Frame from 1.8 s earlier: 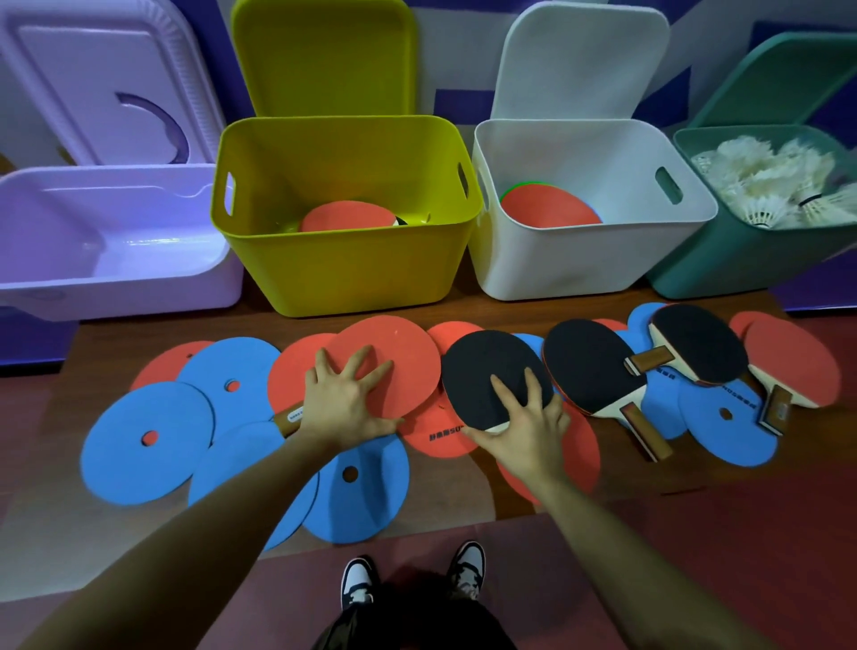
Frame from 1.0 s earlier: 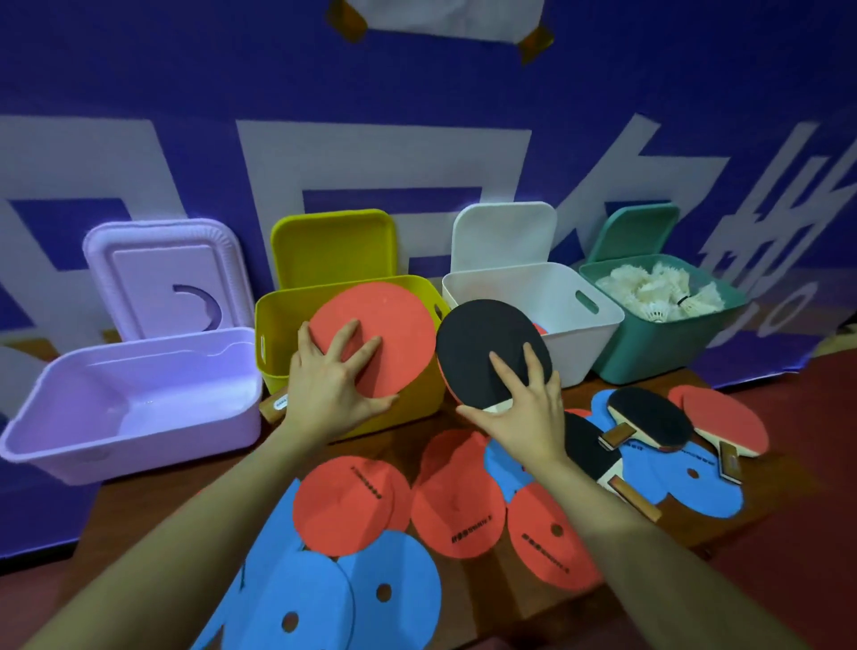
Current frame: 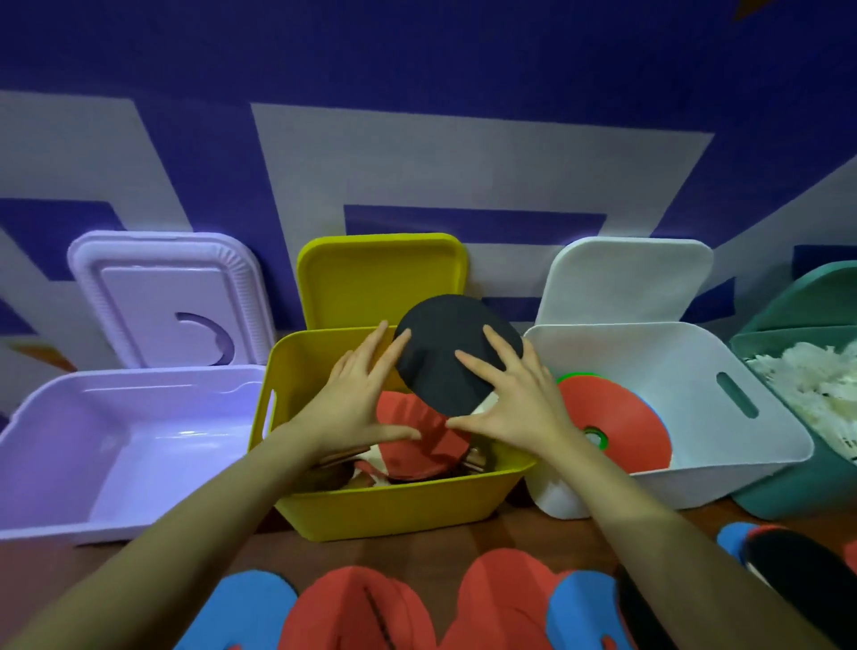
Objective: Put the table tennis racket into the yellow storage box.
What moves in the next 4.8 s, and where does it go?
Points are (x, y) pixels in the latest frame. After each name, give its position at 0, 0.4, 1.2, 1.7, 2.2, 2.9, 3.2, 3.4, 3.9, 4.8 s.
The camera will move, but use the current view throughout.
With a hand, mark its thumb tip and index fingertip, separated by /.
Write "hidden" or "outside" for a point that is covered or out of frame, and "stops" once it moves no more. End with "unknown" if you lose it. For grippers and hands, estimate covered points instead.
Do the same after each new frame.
black table tennis racket: (458, 359) (397, 395) (397, 416) stops
black table tennis racket: (640, 617) (640, 617) (640, 617) (640, 617) (640, 617) (686, 635) (683, 635) (675, 629) (595, 610) (653, 584)
black table tennis racket: (807, 579) (807, 579) (807, 579) (807, 579) (807, 579) (807, 579) (821, 621) (835, 631) (835, 631) (834, 621)
left hand: (425, 433)/(408, 327) (378, 438)/(367, 395) (372, 441)/(373, 399) (491, 580)/(491, 508) (698, 631)/(675, 570) outside/(687, 629) outside/(651, 592) outside/(652, 596) (629, 633)/(589, 570) outside/(669, 583)
right hand: (446, 422)/(457, 348) (402, 450)/(396, 382) (437, 423)/(431, 388) (580, 579)/(572, 529) outside/(740, 606) outside/(747, 635) outside/(745, 635) outside/(718, 597) outside/(656, 607) (783, 642)/(830, 610)

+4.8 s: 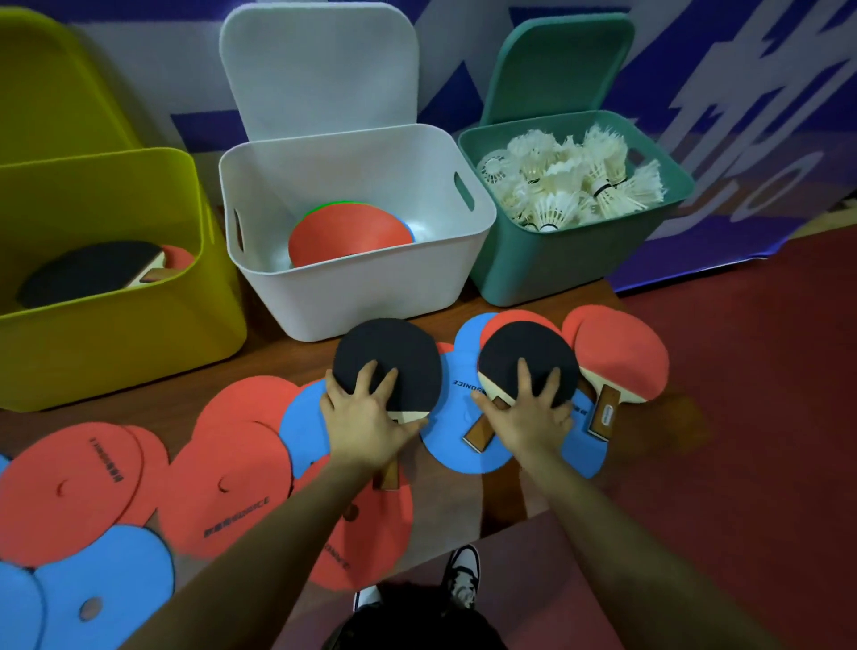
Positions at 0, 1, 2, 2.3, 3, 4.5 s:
black table tennis racket: (388, 375) (335, 409) (297, 391) (235, 379) (22, 189) (98, 253)
black table tennis racket: (525, 367) (457, 388) (425, 391) (400, 369) (172, 162) (112, 178)
left hand: (424, 418)/(391, 369) (382, 456)/(340, 402) (335, 477)/(289, 424) (290, 494)/(225, 430) (34, 297)/outside outside
right hand: (474, 390)/(523, 360) (432, 438)/(453, 381) (392, 461)/(427, 402) (377, 458)/(401, 365) (132, 259)/(161, 142) (53, 227)/(82, 156)

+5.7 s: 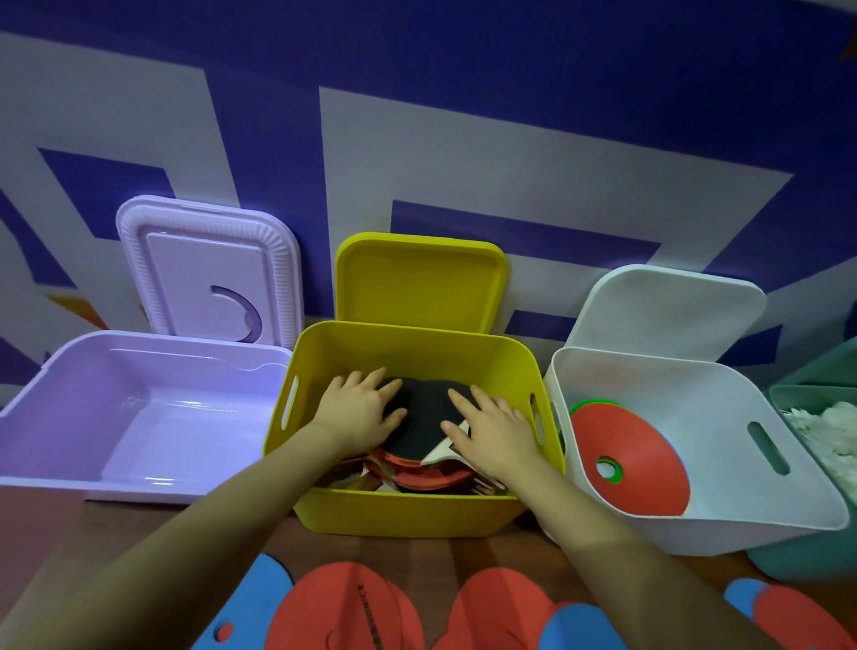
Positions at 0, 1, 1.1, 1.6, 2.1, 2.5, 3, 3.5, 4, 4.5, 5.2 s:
red table tennis racket: outside outside outside outside outside outside outside outside (688, 638) (525, 478) (421, 385)
left hand: (406, 405)/(403, 369) outside/(830, 538) outside outside outside outside outside outside outside outside/(601, 552) (457, 461)/(435, 377)
right hand: (444, 418)/(451, 382) outside outside outside outside outside outside outside outside (682, 622)/(643, 521) (464, 440)/(470, 379)

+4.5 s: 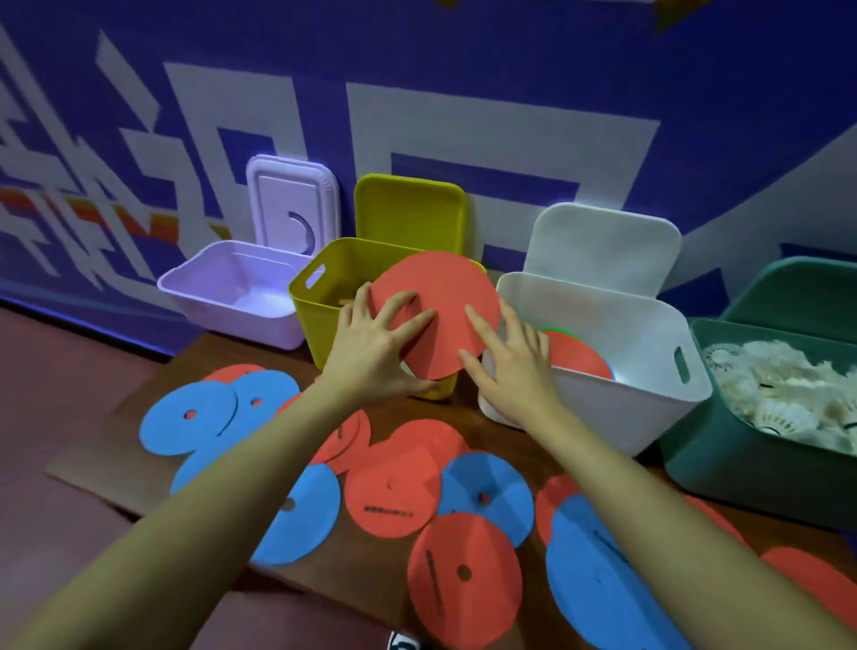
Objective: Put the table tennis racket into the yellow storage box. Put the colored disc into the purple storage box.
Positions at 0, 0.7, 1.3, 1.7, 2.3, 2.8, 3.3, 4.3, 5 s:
red table tennis racket: (431, 315) (407, 286) (412, 308) (400, 297) stops
blue flat disc: (189, 415) (189, 415) (189, 415) (189, 415) (189, 415) (204, 423) (217, 433) (228, 428) (213, 424)
blue flat disc: (257, 399) (257, 399) (257, 399) (257, 399) (257, 399) (257, 399) (263, 402) (230, 408) hidden
left hand: (440, 384)/(429, 312) (395, 305)/(404, 270) (386, 301)/(406, 288) (348, 281)/(365, 275) (234, 360)/(250, 348) (179, 417)/(175, 381) (178, 457)/(201, 390) (191, 410)/(200, 374) (181, 405)/(190, 363)
right hand: (463, 349)/(469, 313) (408, 303)/(427, 275) (409, 310)/(425, 296) (391, 296)/(403, 286) (307, 368)/(313, 360) (233, 408)/(259, 379) (231, 395)/(279, 371) (213, 400)/(255, 380) (194, 401)/(237, 366)

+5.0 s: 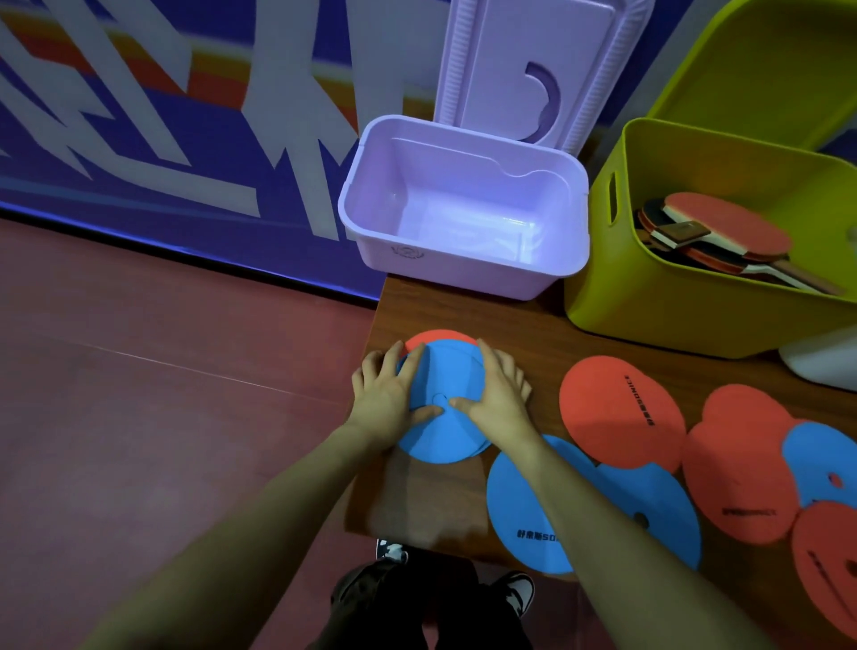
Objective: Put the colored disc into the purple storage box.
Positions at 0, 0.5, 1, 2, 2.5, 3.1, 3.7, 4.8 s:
blue flat disc: (441, 401) (443, 409) (447, 384) (475, 225) (466, 242) stops
red flat disc: (439, 338) (442, 343) (444, 314) (472, 173) (468, 201) (461, 204) stops
blue flat disc: (542, 505) (542, 505) (542, 505) (542, 505) (542, 505) (542, 505) (542, 498) (636, 421)
red flat disc: (620, 413) (620, 413) (620, 413) (620, 413) (620, 413) (620, 413) (620, 413) (605, 377)
left hand: (442, 404)/(418, 338) (444, 401)/(424, 331) (445, 377)/(416, 306) (472, 208)/(460, 147) (455, 208)/(453, 161) (490, 317)/(487, 269) (541, 483)/(503, 433) (619, 440)/(587, 376)
right hand: (449, 393)/(482, 335) (465, 399)/(485, 353) (477, 381)/(495, 326) (508, 204)/(520, 165) (505, 220)/(509, 190) (539, 354)/(540, 327) (547, 495)/(561, 424) (678, 406)/(679, 387)

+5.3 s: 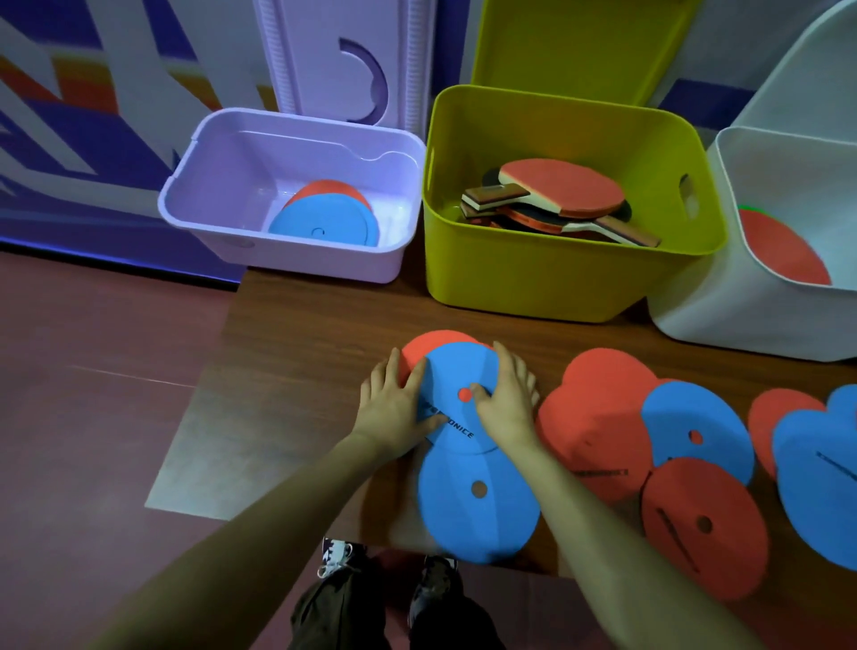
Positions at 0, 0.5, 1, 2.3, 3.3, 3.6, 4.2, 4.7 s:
blue flat disc: (465, 395) (379, 391) (373, 392) hidden hidden hidden hidden hidden
red flat disc: (435, 348) (377, 450) (369, 400) (405, 352) (394, 351) (399, 351) (321, 282) (240, 42)
blue flat disc: (479, 490) (479, 490) (464, 465) (378, 395) (396, 415) (394, 418) (336, 356) (277, 155)
left hand: (444, 413)/(423, 351) (367, 417)/(342, 361) (433, 464)/(438, 409) (346, 398)/(340, 344) (386, 428)/(375, 344) (382, 432)/(372, 346) (317, 376)/(298, 288) (278, 175)/(237, 70)
right hand: (476, 384)/(499, 341) (391, 376)/(400, 336) (471, 443)/(484, 405) (406, 389)/(427, 340) (429, 408)/(429, 369) (427, 405)/(439, 360) (363, 338)/(371, 286) (313, 117)/(315, 52)

